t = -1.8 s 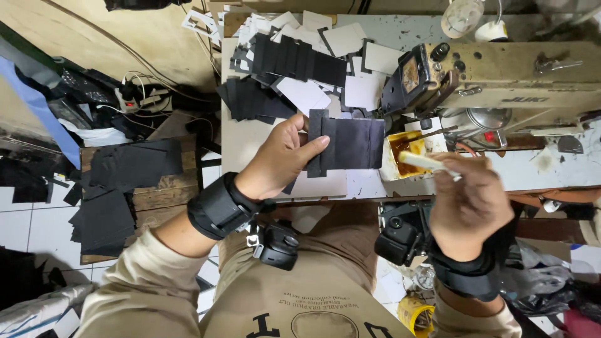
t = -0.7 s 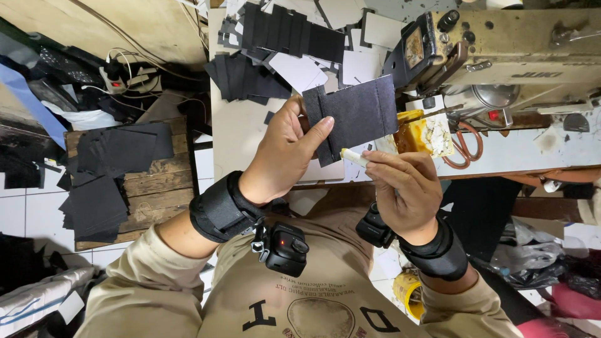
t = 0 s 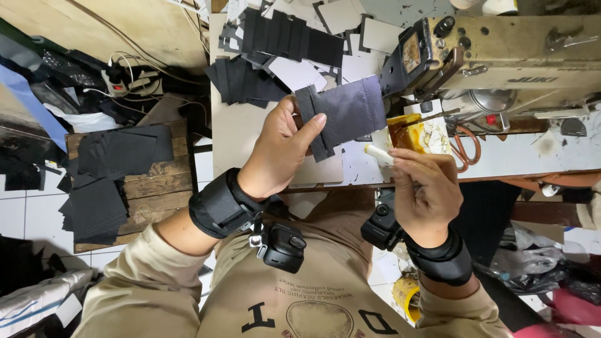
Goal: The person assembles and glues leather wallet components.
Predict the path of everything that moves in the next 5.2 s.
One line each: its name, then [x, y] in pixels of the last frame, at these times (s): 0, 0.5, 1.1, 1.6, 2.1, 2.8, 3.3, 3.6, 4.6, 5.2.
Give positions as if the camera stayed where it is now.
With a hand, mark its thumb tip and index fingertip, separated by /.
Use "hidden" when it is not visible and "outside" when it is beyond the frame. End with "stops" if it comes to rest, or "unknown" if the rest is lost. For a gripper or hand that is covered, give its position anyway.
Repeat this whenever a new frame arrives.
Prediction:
white glue applicator stick: [379, 155] [428, 160] [447, 159] [424, 148] [417, 150] [425, 158] [368, 157] [362, 157] [406, 164] [356, 170]
black leather card-slot panel: [342, 114] [331, 30] [341, 52] stops
black leather card-slot panel: hidden [282, 157] [282, 157] [287, 152] [287, 153] [316, 149] [329, 178] [326, 180] [336, 144] [341, 124]
left hand: [320, 117]/[324, 102] [317, 28]/[310, 17] [296, 111]/[297, 93] [280, 154]/[296, 126] [280, 154]/[293, 124] [309, 140]/[309, 124] [322, 163]/[325, 155] [323, 167]/[326, 159] [320, 139]/[323, 126] [319, 127]/[318, 112]
right hand: [391, 162]/[396, 162] [440, 170]/[449, 164] [457, 166]/[466, 158] [427, 148]/[429, 141] [418, 148]/[419, 143] [431, 160]/[430, 149] [386, 159]/[385, 149] [377, 160]/[377, 151] [427, 170]/[430, 167] [368, 179]/[375, 177]

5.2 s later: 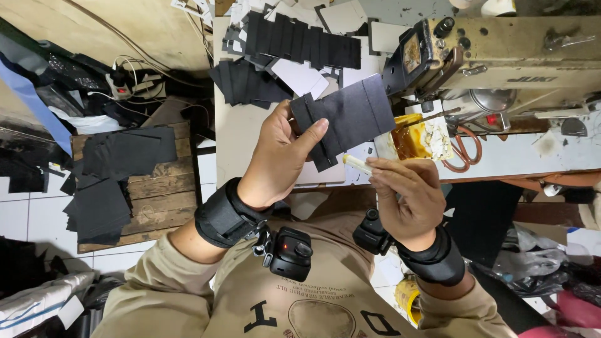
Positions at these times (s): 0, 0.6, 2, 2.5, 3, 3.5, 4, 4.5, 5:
white glue applicator stick: [359, 164] [353, 162] [366, 154] [429, 149] [444, 160] [392, 149] [361, 146] [338, 148] [341, 149]
black leather card-slot panel: [345, 117] [345, 118] [340, 119] [318, 41] [360, 55] [366, 58] stops
left hand: [322, 122]/[321, 108] [325, 124]/[323, 113] [323, 125]/[321, 112] [302, 33]/[291, 21] [353, 28]/outside [146, 89]/[140, 79] [106, 218]/[91, 214] [134, 221]/[98, 226] [127, 218]/[101, 218]
right hand: [371, 173]/[378, 171] [363, 171]/[368, 167] [376, 161]/[380, 159] [442, 159]/[445, 156] [454, 170]/[462, 164] [407, 160]/[410, 154] [375, 157]/[376, 148] [352, 158]/[350, 148] [362, 160]/[354, 149]

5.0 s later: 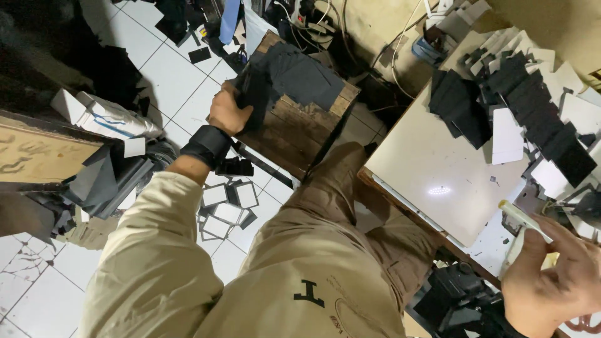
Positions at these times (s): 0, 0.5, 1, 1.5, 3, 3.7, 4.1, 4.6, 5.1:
white glue applicator stick: [522, 218] [533, 227] [575, 261] [571, 263] [565, 253] stops
stack of black leather squares: [250, 94] [268, 72] [423, 119] [421, 121] [433, 148] [431, 148] [427, 147] [425, 147] [431, 148]
left hand: [251, 109]/[234, 93] [264, 97]/[261, 89] [430, 122]/[437, 99] [431, 121]/[436, 102] [480, 153]/[446, 135] [475, 159]/[450, 138] [470, 158]/[449, 139] [469, 160]/[450, 138] [461, 163]/[447, 140]
right hand: [536, 243]/[541, 229] [546, 244]/[556, 237] [585, 275]/outside [580, 275]/[594, 277] [577, 267]/[589, 267] [575, 263]/[589, 265] [579, 262]/[591, 263] [577, 265]/[590, 266] [576, 267]/[588, 267]

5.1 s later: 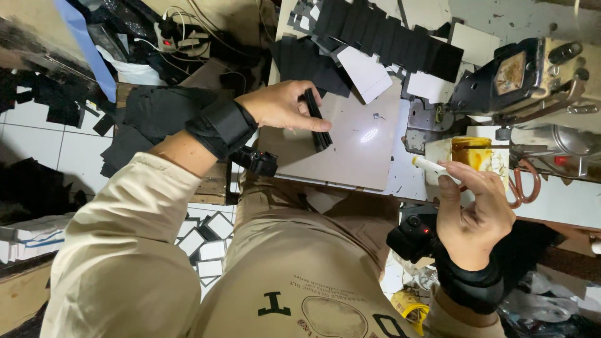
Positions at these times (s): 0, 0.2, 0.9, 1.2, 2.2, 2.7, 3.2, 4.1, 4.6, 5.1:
white glue applicator stick: [432, 166] [432, 166] [432, 166] [432, 165] [410, 155] [411, 154] [432, 162] [494, 171] [472, 168] [500, 183]
stack of black leather squares: [316, 120] [319, 119] [321, 121] [323, 119] [351, 111] [351, 111] [351, 111] [330, 104] [293, 94] [299, 95]
left hand: [326, 129]/[315, 110] [323, 134]/[316, 111] [321, 129]/[309, 83] [317, 126]/[319, 98] [134, 146]/[141, 140] [151, 171]/[139, 151] [289, 108]/[282, 83] [332, 101]/[323, 81] [290, 87]/[282, 47] [297, 98]/[301, 65]
right hand: [446, 173]/[451, 169] [445, 173]/[451, 169] [445, 170]/[450, 168] [446, 169]/[452, 168] [423, 162]/[429, 154] [426, 166]/[428, 155] [446, 166]/[453, 163] [502, 170]/[505, 165] [479, 171]/[475, 164] [511, 175]/[514, 166]

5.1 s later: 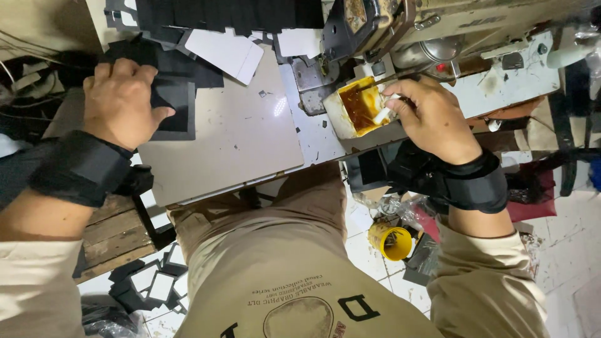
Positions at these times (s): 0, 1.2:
white glue applicator stick: [385, 113] [252, 127]
left hand: [166, 113]/[149, 77] [218, 147]/[204, 133]
right hand: [390, 102]/[389, 92] [257, 124]/[257, 115]

